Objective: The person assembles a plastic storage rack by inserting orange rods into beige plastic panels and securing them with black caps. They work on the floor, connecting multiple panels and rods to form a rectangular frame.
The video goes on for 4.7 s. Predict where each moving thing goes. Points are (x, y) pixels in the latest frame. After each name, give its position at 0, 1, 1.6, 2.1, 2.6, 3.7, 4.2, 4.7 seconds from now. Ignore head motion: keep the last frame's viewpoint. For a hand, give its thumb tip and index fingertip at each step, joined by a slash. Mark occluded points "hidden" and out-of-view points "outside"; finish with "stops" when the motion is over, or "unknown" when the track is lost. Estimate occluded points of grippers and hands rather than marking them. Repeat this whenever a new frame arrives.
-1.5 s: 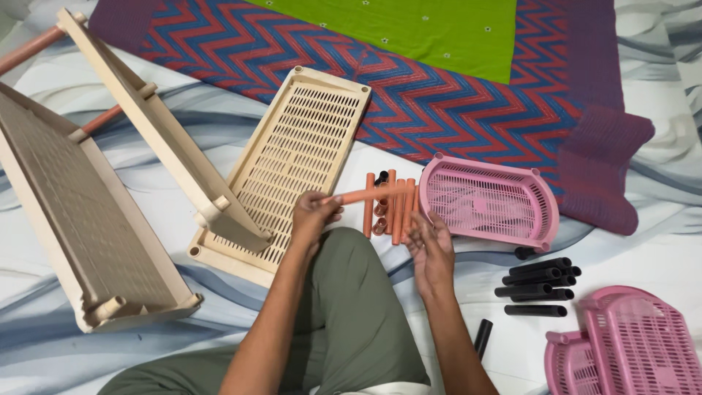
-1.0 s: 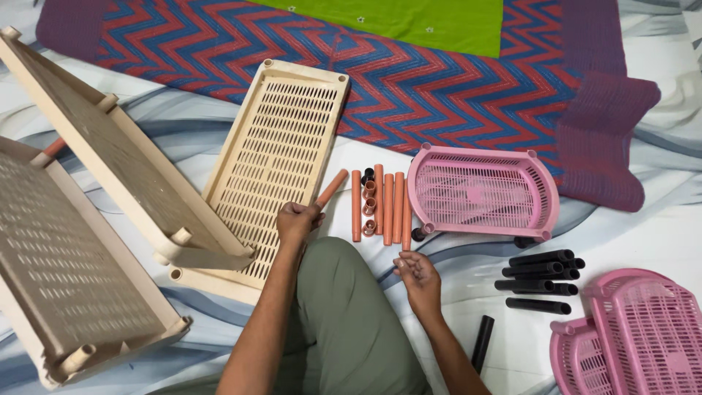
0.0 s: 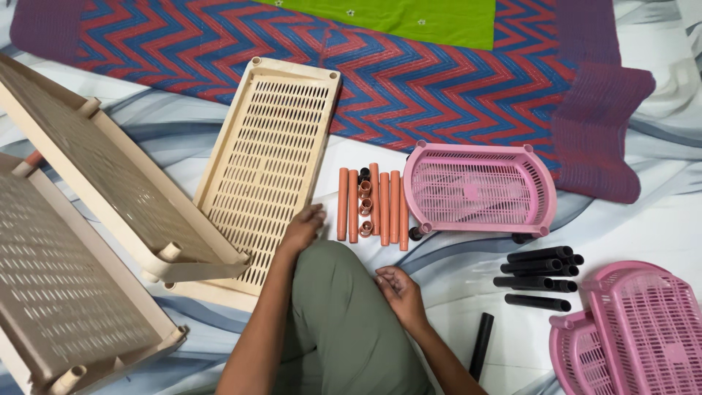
rack frame of two beige panels joined by orange rods: (88, 223) (88, 223) (69, 226) outside outside outside outside outside
left hand: (321, 218)/(320, 209) outside (4, 335)/(12, 327) outside outside outside outside outside
right hand: (380, 279)/(378, 272) (215, 296)/(212, 269) (79, 288)/(100, 245) (118, 299)/(108, 265) (185, 328)/(188, 299) outside/(13, 354) outside/(49, 361) (63, 363)/(89, 329)

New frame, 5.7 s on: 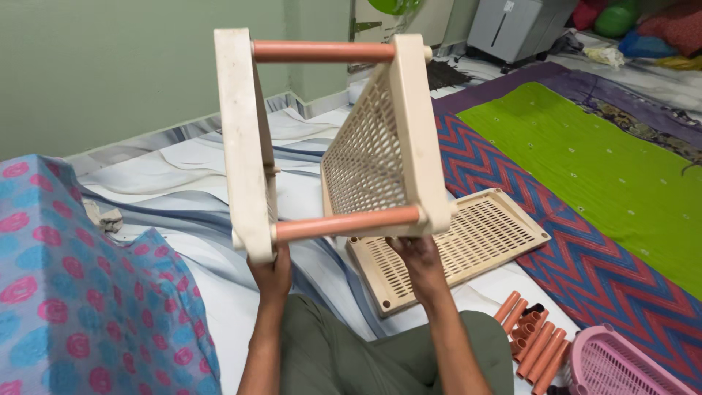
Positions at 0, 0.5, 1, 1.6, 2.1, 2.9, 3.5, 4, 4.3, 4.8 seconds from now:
rack frame of two beige panels joined by orange rods: (324, 159) (360, 180) (378, 189) (364, 194) (367, 204) (370, 205) (366, 208) (368, 207) (366, 208) (372, 209)
left hand: (282, 240)/(281, 233) (314, 232)/(310, 224) (335, 231)/(326, 230) (328, 236)/(321, 240) (329, 240)/(323, 234) (305, 237)/(305, 231) (398, 241)/(382, 197) (408, 209)/(403, 212) (411, 220)/(402, 218) (426, 227)/(430, 219)
right hand: (396, 244)/(402, 220) (420, 262)/(423, 247) (440, 268)/(434, 256) (462, 267)/(421, 256) (414, 274)/(395, 264) (429, 269)/(407, 261) (418, 282)/(409, 277) (418, 282)/(405, 276) (419, 281)/(404, 278) (437, 280)/(428, 273)

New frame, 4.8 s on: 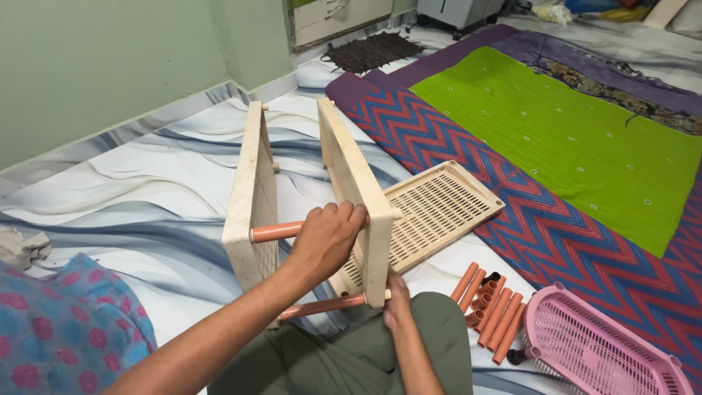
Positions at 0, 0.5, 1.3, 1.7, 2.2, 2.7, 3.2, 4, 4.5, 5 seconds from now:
rack frame of two beige panels joined by orange rods: (307, 211) (303, 213) (310, 212) (298, 214) (294, 216) (281, 213) (283, 214) (279, 217) (282, 217) (286, 215)
left hand: (353, 229)/(356, 220) (345, 221)/(340, 219) (293, 246)/(286, 233) (265, 249)/(260, 231) (261, 253)/(253, 234) (249, 256)/(248, 232) stops
right hand: (391, 271)/(382, 265) (354, 265)/(368, 261) (361, 273)/(375, 265) (366, 250)/(394, 211) (317, 261)/(324, 258) (323, 227)/(325, 217) (326, 230)/(327, 219) (318, 239)/(316, 217) (330, 229)/(321, 208) (344, 222)/(333, 209)

